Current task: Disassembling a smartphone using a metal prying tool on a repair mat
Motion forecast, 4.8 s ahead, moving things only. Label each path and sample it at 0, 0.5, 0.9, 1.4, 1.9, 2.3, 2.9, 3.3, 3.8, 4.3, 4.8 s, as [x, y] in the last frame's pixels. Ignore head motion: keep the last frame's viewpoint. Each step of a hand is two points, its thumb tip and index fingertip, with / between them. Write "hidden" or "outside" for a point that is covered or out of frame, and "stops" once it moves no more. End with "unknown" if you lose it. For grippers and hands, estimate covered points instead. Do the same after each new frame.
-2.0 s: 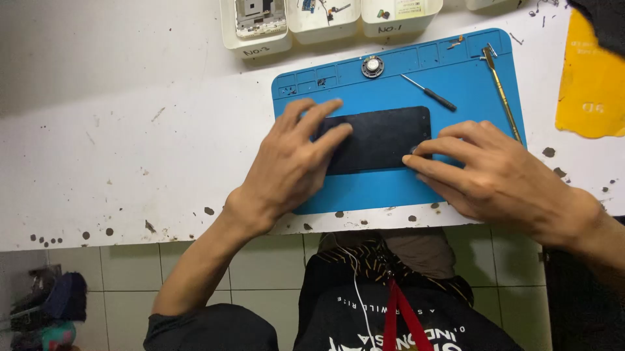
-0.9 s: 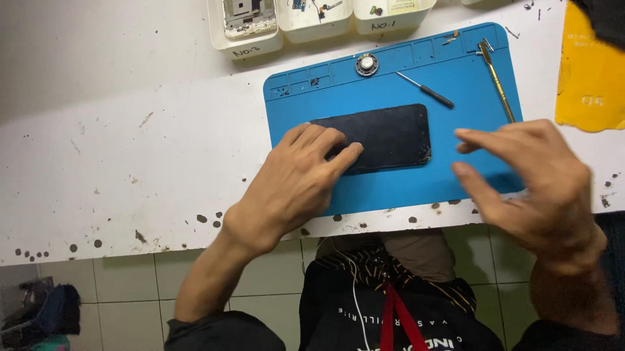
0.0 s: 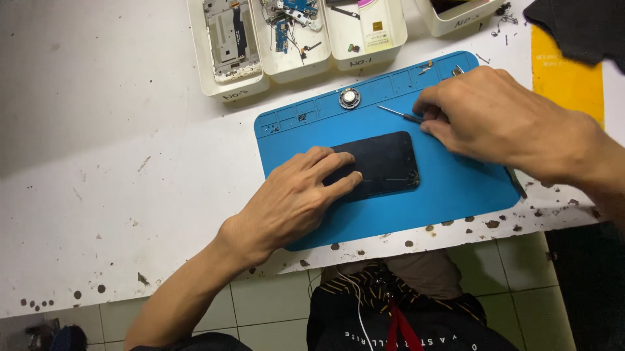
small black-handled screwdriver: [407, 117] [390, 106] [410, 117] [416, 126] [426, 105] [422, 111] [415, 121] [423, 108] [410, 127] stops
left hand: [327, 181]/[357, 175] [331, 181]/[358, 175] [336, 180]/[364, 172] [337, 180]/[367, 172] [351, 196]/[389, 172] [344, 201]/[393, 165] [347, 202]/[394, 160] [354, 196]/[393, 162] [354, 177]/[374, 170] [343, 185]/[374, 165] [334, 185]/[357, 169]
right hand: [425, 127]/[418, 114] [396, 130]/[383, 112] [404, 138]/[397, 123] [412, 144]/[409, 135] [417, 127]/[409, 121] [415, 132]/[405, 122] [410, 142]/[403, 131] [411, 129]/[404, 123] [415, 142]/[408, 131] [403, 141]/[404, 138] [405, 140]/[405, 136]

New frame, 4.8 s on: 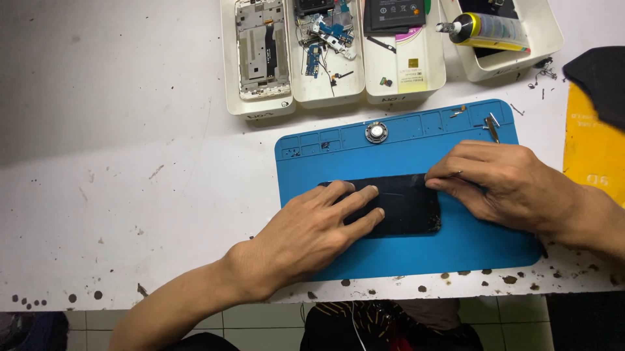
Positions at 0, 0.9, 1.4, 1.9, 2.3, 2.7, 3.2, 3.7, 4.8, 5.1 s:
black smartphone with cracked screen: [380, 207] [380, 207] [380, 207] [380, 207] [380, 207] [380, 207] [380, 207] [377, 203] [385, 194] [396, 202]
small black-handled screwdriver: [442, 177] [448, 168] [461, 164] [441, 162] stops
left hand: [354, 223]/[380, 210] [352, 227]/[382, 213] [357, 233]/[385, 211] [356, 223]/[384, 211] [332, 224]/[352, 220] [320, 246]/[352, 225] [340, 241]/[351, 221] [343, 226]/[352, 219] [353, 200]/[371, 196] [333, 312]/[383, 181]
right hand: [433, 187]/[433, 182] [436, 180]/[436, 171] [454, 187]/[437, 140] [433, 239]/[414, 212] [430, 250]/[410, 218] [429, 252]/[410, 218] [418, 242]/[411, 216] [408, 239]/[405, 209] [412, 206]/[405, 193] [439, 205]/[419, 196]

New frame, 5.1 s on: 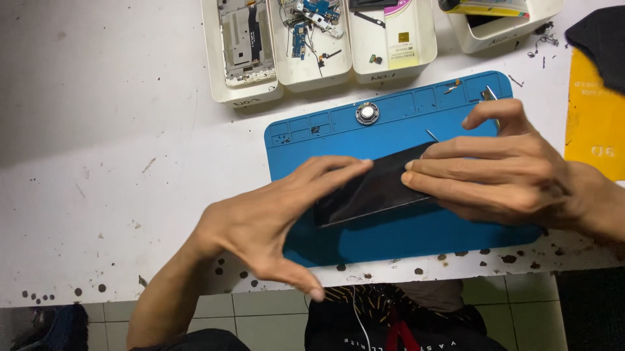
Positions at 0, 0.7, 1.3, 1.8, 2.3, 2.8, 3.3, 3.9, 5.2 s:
black smartphone with cracked screen: [383, 184] [375, 168] [384, 178] [387, 169] [395, 185] [398, 190] [378, 166] [347, 170] [342, 160]
left hand: [319, 299]/[367, 163] [368, 173]/[368, 143] [376, 182]/[369, 164] [363, 184]/[363, 166] [372, 192]/[370, 162] [367, 189]/[353, 197] [364, 172]/[348, 186] [348, 164]/[340, 173] [352, 156]/[340, 157]
right hand: [427, 185]/[406, 177] [406, 216]/[413, 199] [395, 202]/[405, 214] [427, 164]/[408, 134] [420, 178]/[433, 186] [423, 198]/[409, 188] [403, 190]/[418, 210] [435, 166]/[411, 161] [495, 150]/[534, 138]

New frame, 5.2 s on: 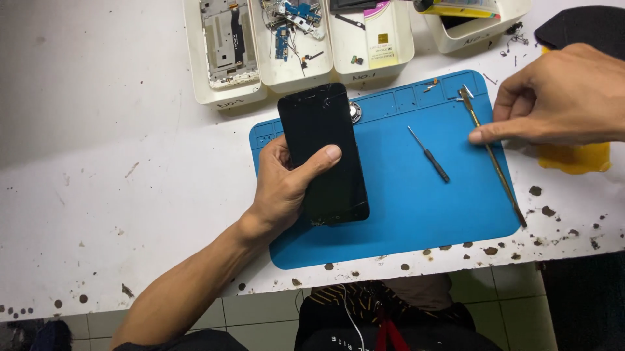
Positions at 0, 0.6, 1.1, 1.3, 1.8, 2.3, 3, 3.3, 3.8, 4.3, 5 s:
small black-handled screwdriver: [430, 156] [430, 156] [430, 156] [430, 156] [410, 150] [388, 100] [385, 124] [380, 165] [385, 180] [394, 176] [398, 174]
gold metal prying tool: [492, 157] [502, 163] [492, 150] [486, 155] [430, 106] stops
left hand: [336, 151]/[324, 153] [337, 153]/[327, 153] [338, 149]/[326, 150] [340, 147]/[327, 151] [343, 151]/[333, 154] [337, 152]/[325, 159] [332, 150]/[328, 152] [330, 147]/[327, 153] [330, 149]/[322, 155] [342, 154]/[327, 160] [359, 177]/[318, 182]
right hand: [476, 144]/[513, 132] [489, 153]/[508, 169] [480, 152]/[492, 148] [470, 147]/[496, 140] [425, 169]/[417, 157] [395, 111]/[380, 99] [393, 137]/[376, 122] [392, 172]/[371, 164] [402, 182]/[379, 178] [361, 201]/[394, 204] [365, 199]/[382, 203]

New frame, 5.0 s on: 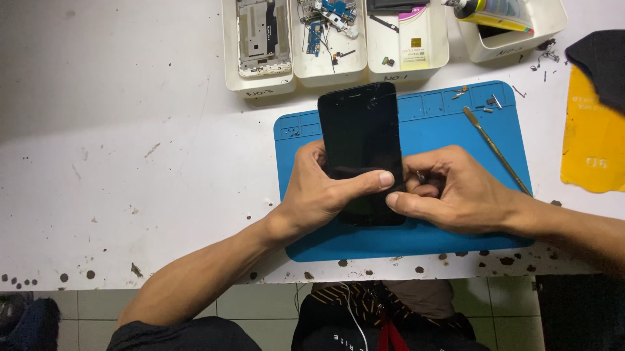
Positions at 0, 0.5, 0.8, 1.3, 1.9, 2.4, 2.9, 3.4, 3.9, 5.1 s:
black smartphone with cracked screen: [363, 155] [387, 169] [391, 161] [395, 166] [387, 191] [382, 189] [371, 193] stops
small black-handled screwdriver: [422, 178] [455, 140] [460, 131] [467, 126] [443, 142] [440, 128] [464, 103] [465, 124] [433, 156] [426, 207]
left hand: [389, 177]/[347, 178] [401, 196]/[396, 169] [379, 165]/[344, 180] [382, 172]/[379, 172] [364, 156]/[358, 152] [362, 149]/[356, 142] [347, 160]/[345, 145] [355, 170]/[376, 141] [380, 203]/[376, 169] [380, 205]/[375, 167]
right hand: [388, 200]/[405, 206] [404, 167]/[446, 173] [408, 159]/[454, 167] [414, 149]/[448, 169] [406, 177]/[402, 166] [402, 142]/[401, 152] [437, 117]/[426, 91] [464, 137]/[447, 108] [425, 168]/[410, 145] [415, 163]/[397, 149]

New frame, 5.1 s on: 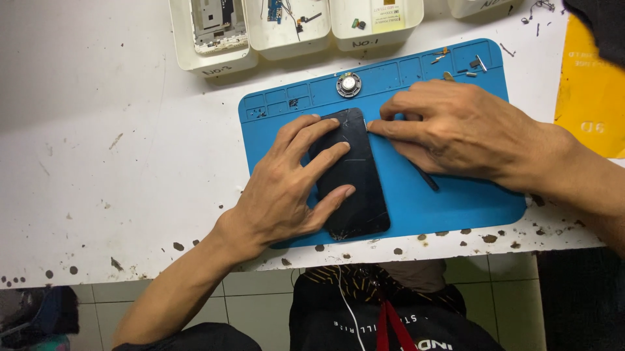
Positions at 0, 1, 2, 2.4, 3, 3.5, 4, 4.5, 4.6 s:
black smartphone with cracked screen: [349, 175] [353, 176] [347, 155] [324, 154] [309, 157] [349, 156] [265, 160] [301, 168] [302, 165]
small black-handled screwdriver: [419, 170] [419, 170] [419, 170] [419, 170] [419, 170] [419, 170] [340, 199] [381, 182] [393, 175]
left hand: [353, 187]/[347, 146] [352, 181]/[344, 111] [318, 170]/[330, 148] [315, 164]/[324, 145] [319, 164]/[326, 144] [305, 160]/[316, 140] [265, 127]/[250, 84] [307, 136]/[290, 115] [307, 151]/[291, 110]
right hand: [393, 139]/[373, 125] [389, 133]/[369, 118] [366, 164]/[354, 144] [324, 163]/[308, 154] [318, 158]/[300, 147] [389, 128]/[377, 75] [348, 246]/[342, 222] [390, 208]/[394, 192] [411, 195]/[408, 183]

